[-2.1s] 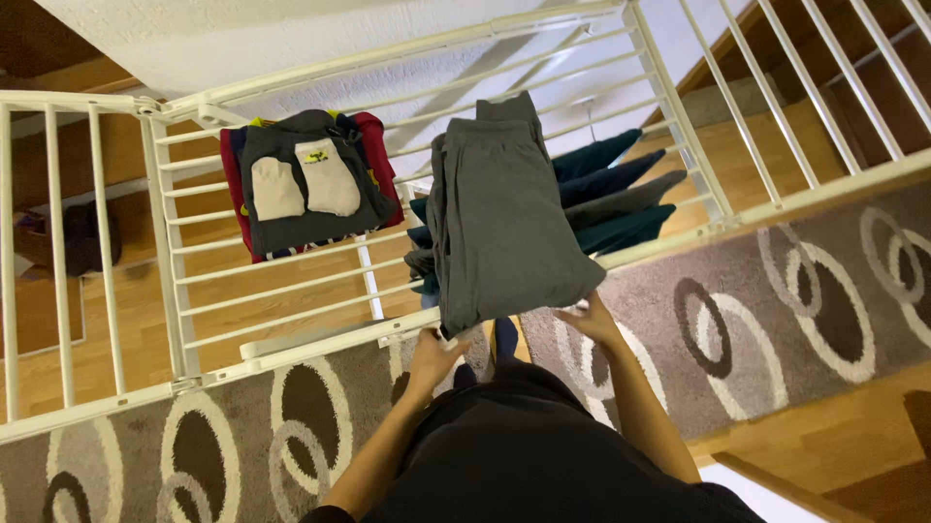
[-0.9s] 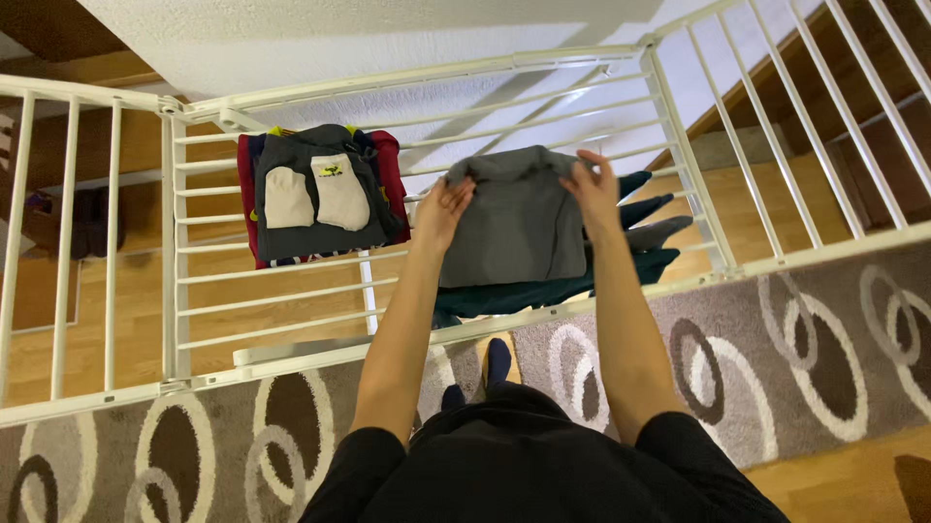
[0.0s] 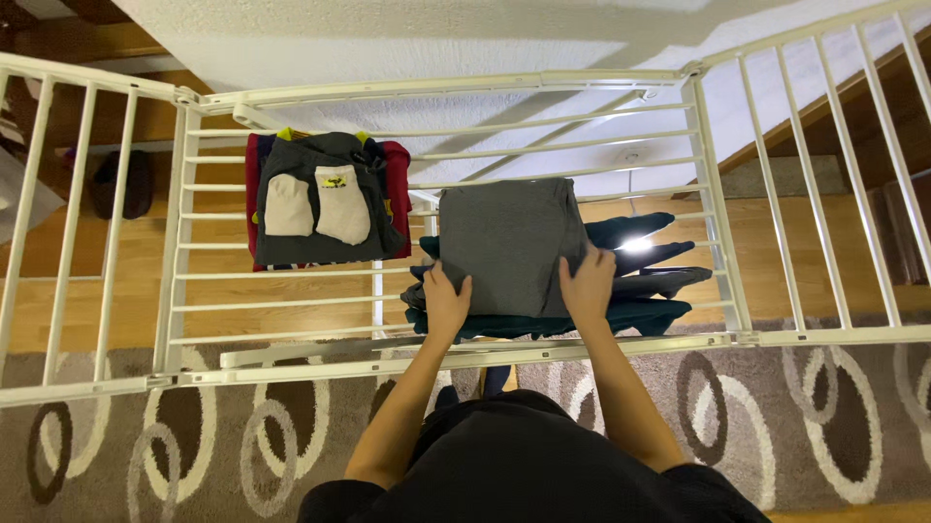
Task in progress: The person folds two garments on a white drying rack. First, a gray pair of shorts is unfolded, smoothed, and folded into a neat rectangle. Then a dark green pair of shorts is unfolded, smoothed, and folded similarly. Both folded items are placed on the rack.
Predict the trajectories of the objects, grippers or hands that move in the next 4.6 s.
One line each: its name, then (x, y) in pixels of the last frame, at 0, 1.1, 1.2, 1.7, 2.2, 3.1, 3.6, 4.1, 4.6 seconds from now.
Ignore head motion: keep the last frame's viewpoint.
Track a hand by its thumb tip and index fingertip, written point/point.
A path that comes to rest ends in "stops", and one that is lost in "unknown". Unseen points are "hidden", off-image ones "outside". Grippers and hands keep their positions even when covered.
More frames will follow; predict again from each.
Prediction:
gray pants: (509, 247) (507, 241) (501, 238) (314, 162) (302, 196) (312, 201) stops
left hand: (469, 280)/(438, 265) (473, 245)/(448, 247) (461, 242)/(442, 239) (280, 205)/(270, 192) (270, 211)/(216, 189) (322, 171)/(284, 145) (406, 283)/(402, 282) (434, 294)/(430, 299) (449, 303)/(441, 307)
right hand: (561, 265)/(588, 248) (551, 249)/(557, 242) (547, 245)/(552, 235) (373, 202)/(394, 192) (375, 203)/(392, 186) (364, 164)/(384, 152) (524, 253)/(528, 248) (581, 285)/(583, 282) (569, 271)/(569, 269)

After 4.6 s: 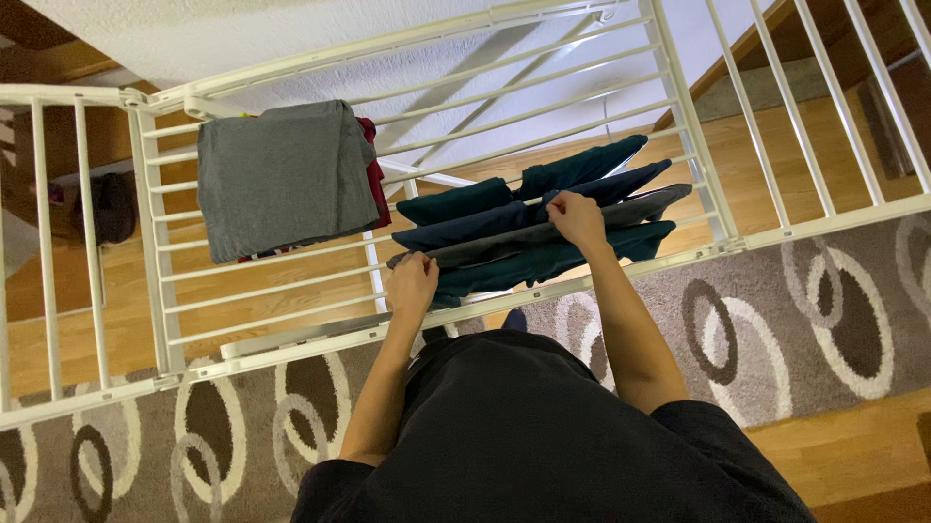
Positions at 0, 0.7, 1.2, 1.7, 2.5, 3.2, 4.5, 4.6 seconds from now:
dark green pants: (524, 185) (518, 188) (514, 158) (542, 133) (497, 151) (547, 190) (540, 221) (537, 220)
left hand: (435, 266)/(429, 272) (444, 273)/(442, 279) (487, 229)/(458, 210) (467, 197)/(469, 189) (464, 152)/(467, 132) (366, 201)/(359, 172) (462, 256)/(434, 212) (463, 245)/(448, 222)
right hand: (549, 213)/(549, 211) (481, 187)/(491, 182) (568, 92)/(559, 98) (683, 36)/(672, 37) (504, 217)/(557, 154) (602, 128)/(589, 89) (466, 272)/(466, 247) (473, 277)/(477, 240)

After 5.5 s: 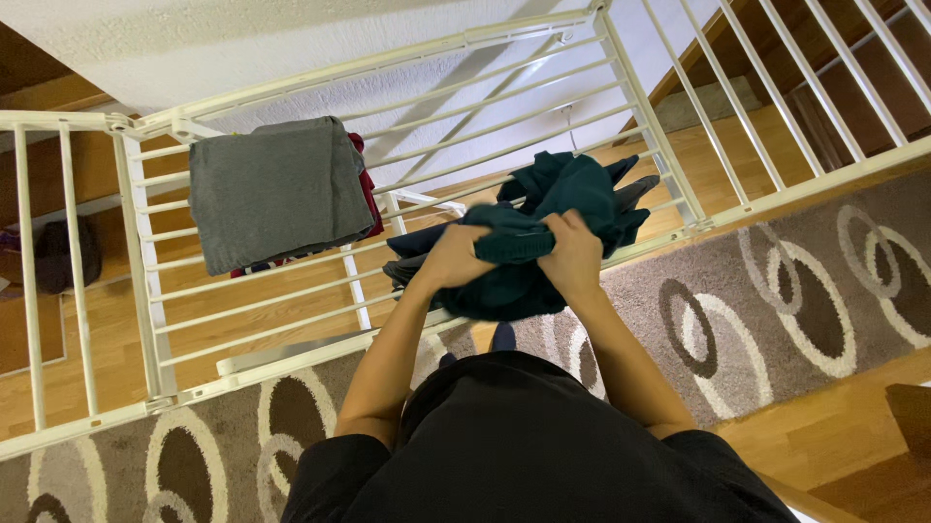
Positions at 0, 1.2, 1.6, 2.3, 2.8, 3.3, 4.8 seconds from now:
dark green pants: (535, 240) (518, 247) (512, 242) (507, 214) (511, 214) (498, 219) (455, 268)
left hand: (500, 264)/(492, 256) (469, 220)/(470, 208) (468, 225)/(464, 221) (465, 260)/(463, 237) (475, 273)/(469, 268) (469, 240)/(469, 227) (404, 245)/(409, 257)
right hand: (538, 247)/(538, 231) (496, 264)/(510, 239) (531, 208)/(528, 183) (514, 276)/(514, 250) (513, 244)/(509, 230) (528, 234)/(539, 204) (456, 247)/(431, 227)

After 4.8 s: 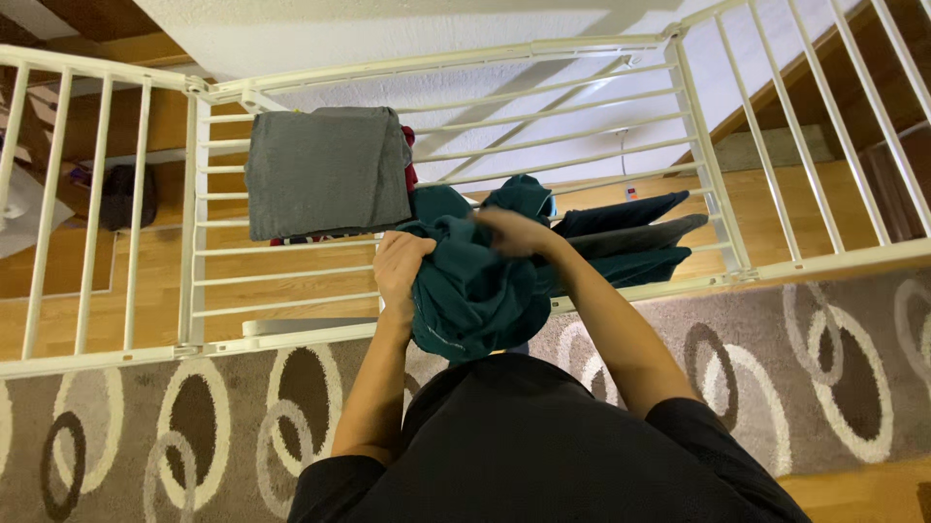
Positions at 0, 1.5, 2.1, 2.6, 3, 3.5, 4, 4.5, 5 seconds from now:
dark green pants: (477, 273) (478, 256) (482, 260) (480, 266) (479, 269) (479, 267) (492, 268) stops
left hand: (431, 242)/(433, 255) (454, 258)/(454, 242) (478, 272)/(484, 257) (451, 255)/(452, 238) (474, 275)/(472, 253) (447, 244)/(451, 237) (489, 274)/(482, 262) (467, 248)/(468, 238) (499, 270)/(484, 246)
right hand: (482, 252)/(461, 229) (489, 257)/(494, 248) (502, 258)/(500, 240) (465, 270)/(472, 256) (495, 254)/(492, 239) (460, 277)/(468, 263) (503, 251)/(503, 238) (477, 288)/(477, 263) (511, 230)/(507, 208)

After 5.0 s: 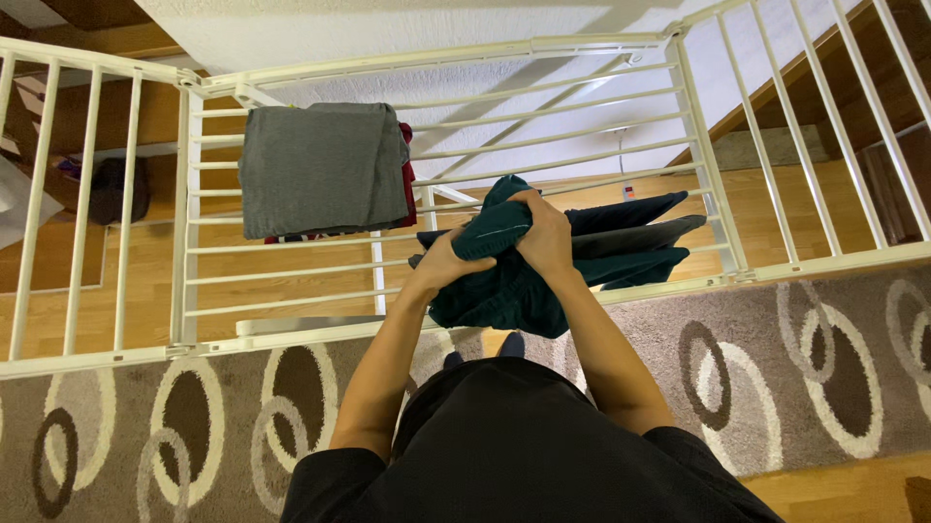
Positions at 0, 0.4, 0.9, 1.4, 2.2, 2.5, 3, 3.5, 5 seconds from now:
dark green pants: (498, 261) (493, 255) (503, 249) (496, 254) (501, 243) (495, 239) (497, 245) (492, 248) (460, 265)
left hand: (502, 270)/(487, 245) (481, 250)/(470, 239) (507, 254)/(497, 239) (490, 256)/(487, 236) (491, 229)/(477, 233) (463, 230)/(456, 242) (461, 216)/(469, 229) (457, 217)/(469, 232) (499, 272)/(517, 240)
right hand: (515, 229)/(512, 208) (510, 238)/(526, 203) (509, 254)/(505, 260) (507, 267)/(507, 266) (521, 245)/(523, 243) (545, 243)/(540, 238) (539, 242)/(544, 229) (521, 239)/(508, 231) (480, 312)/(475, 288)

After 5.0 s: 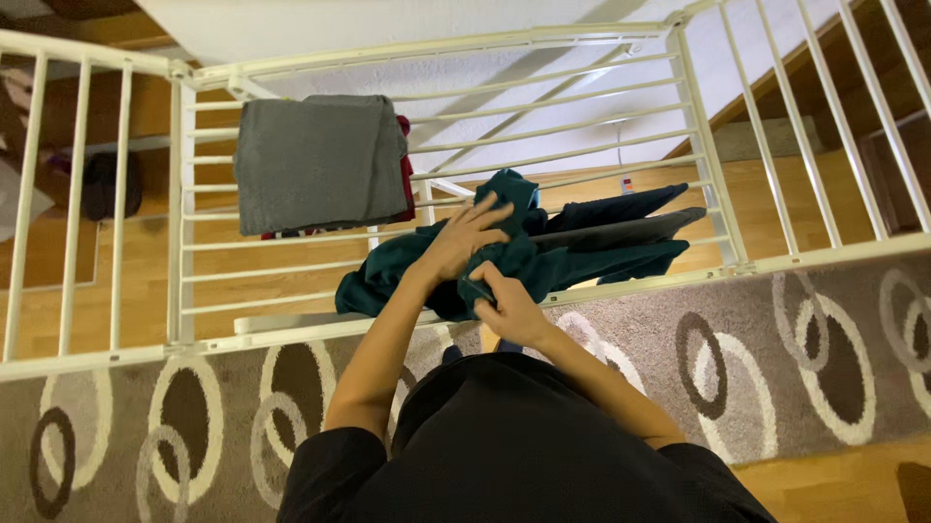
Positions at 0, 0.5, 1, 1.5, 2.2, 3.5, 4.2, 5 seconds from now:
dark green pants: (458, 261) (484, 260) (482, 256) (481, 259) (475, 259) (492, 261) (492, 255) (486, 256)
left hand: (497, 268)/(515, 235) (473, 269)/(472, 252) (465, 250)/(465, 248) (482, 250)/(480, 221) (461, 243)/(456, 239) (496, 281)/(484, 245) (498, 264)/(491, 248) (492, 258)/(485, 240)
right hand: (479, 309)/(474, 284) (520, 269)/(518, 252) (499, 273)/(507, 239) (489, 300)/(488, 262) (487, 303)/(480, 277) (522, 253)/(519, 233) (515, 244)/(515, 232) (513, 262)/(512, 236)

